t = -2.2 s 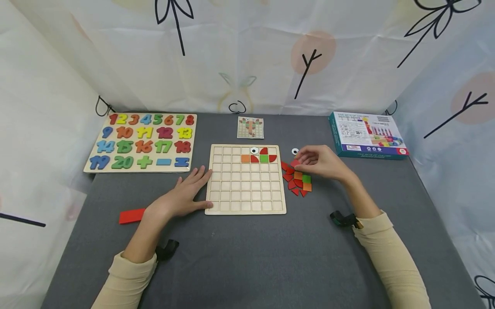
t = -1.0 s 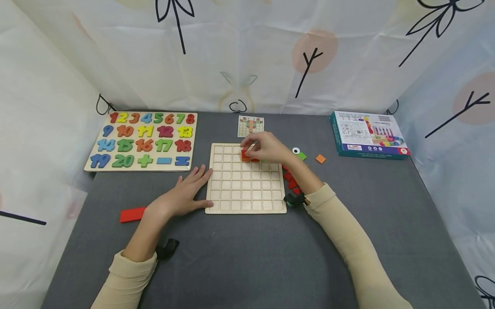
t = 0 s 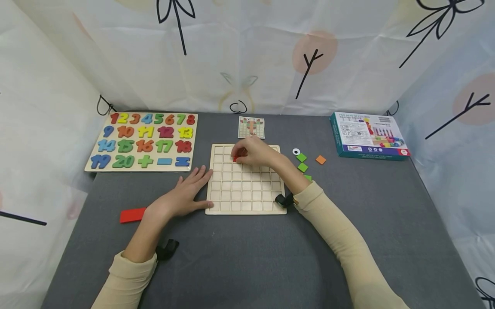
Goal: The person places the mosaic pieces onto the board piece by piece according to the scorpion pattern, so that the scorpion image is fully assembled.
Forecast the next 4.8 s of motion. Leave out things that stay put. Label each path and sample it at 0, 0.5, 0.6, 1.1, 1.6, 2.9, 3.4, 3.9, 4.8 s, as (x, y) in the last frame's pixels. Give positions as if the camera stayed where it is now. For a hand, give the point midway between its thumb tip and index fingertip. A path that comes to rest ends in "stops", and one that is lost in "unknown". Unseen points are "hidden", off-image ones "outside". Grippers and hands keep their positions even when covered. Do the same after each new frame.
green square tile: (303, 167) (303, 167) (303, 167) hidden hidden (303, 166) (287, 162) (256, 159) (227, 158)
right hand: (232, 159) (234, 159) (237, 159) (266, 156) (291, 160) (302, 168) (286, 164) (254, 161) (225, 159)

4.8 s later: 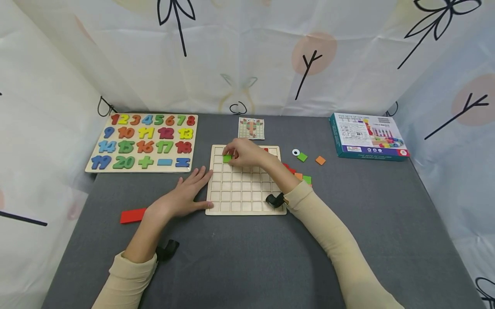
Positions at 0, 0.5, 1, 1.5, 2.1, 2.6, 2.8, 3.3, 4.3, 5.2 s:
red quarter-circle tile: (286, 166) (286, 166) (286, 166) (286, 166) (285, 166) (285, 162) (282, 162) (265, 160) (229, 151) (226, 151)
right hand: (225, 159) (228, 159) (253, 160) (281, 167) (285, 168) (285, 164) (281, 164) (265, 162) (226, 148) (224, 149)

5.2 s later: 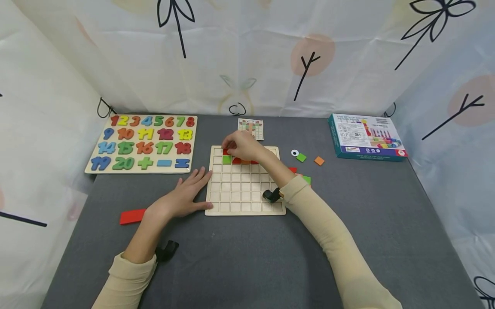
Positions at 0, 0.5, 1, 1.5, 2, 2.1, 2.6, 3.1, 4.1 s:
red quarter-circle tile: (291, 171) (291, 171) (291, 171) (291, 171) (292, 170) (292, 169) (292, 169) (284, 165) (247, 163)
right hand: (223, 150) (230, 152) (261, 160) (288, 172) (290, 172) (289, 172) (290, 172) (282, 168) (244, 164)

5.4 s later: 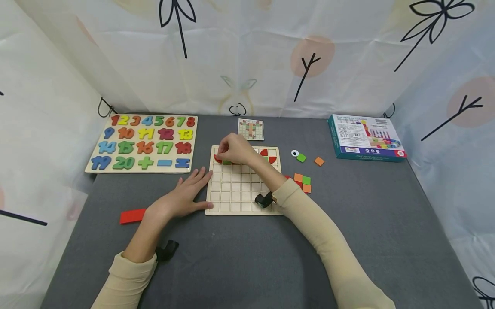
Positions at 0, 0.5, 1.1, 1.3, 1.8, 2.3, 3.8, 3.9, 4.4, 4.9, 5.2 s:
green square tile: (301, 158) (301, 158) (301, 158) (301, 158) hidden hidden (302, 159) (302, 159) (282, 157) (248, 164) (238, 167)
right hand: (216, 157) (216, 160) (225, 158) (237, 156) (267, 158) (286, 157) (302, 159) (301, 159) (281, 159) (247, 166) (236, 169)

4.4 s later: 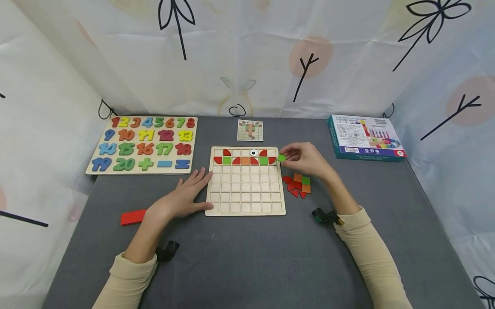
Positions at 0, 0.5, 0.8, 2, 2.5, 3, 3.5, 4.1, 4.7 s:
green square tile: (282, 158) (247, 164) (238, 168) stops
green square tile: (306, 180) (306, 180) (306, 180) hidden hidden (306, 181) (307, 180) (291, 174) (263, 170)
right hand: (281, 160) (246, 166) (235, 170) (256, 171) (291, 179) (305, 181) (306, 182) (289, 176) (261, 173)

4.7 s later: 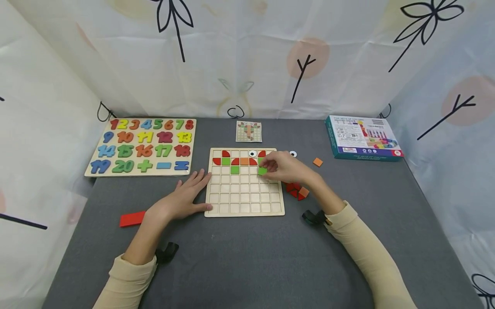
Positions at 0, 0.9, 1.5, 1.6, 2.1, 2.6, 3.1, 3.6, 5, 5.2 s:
round black-and-white eye tile: (293, 154) (293, 154) (293, 154) (293, 154) (293, 154) (293, 154) (280, 152) (253, 153) (234, 155) (235, 155)
right hand: (260, 173) (252, 172) (264, 168) (268, 166) (288, 156) (291, 155) (277, 154) (250, 155) (232, 154) (233, 153)

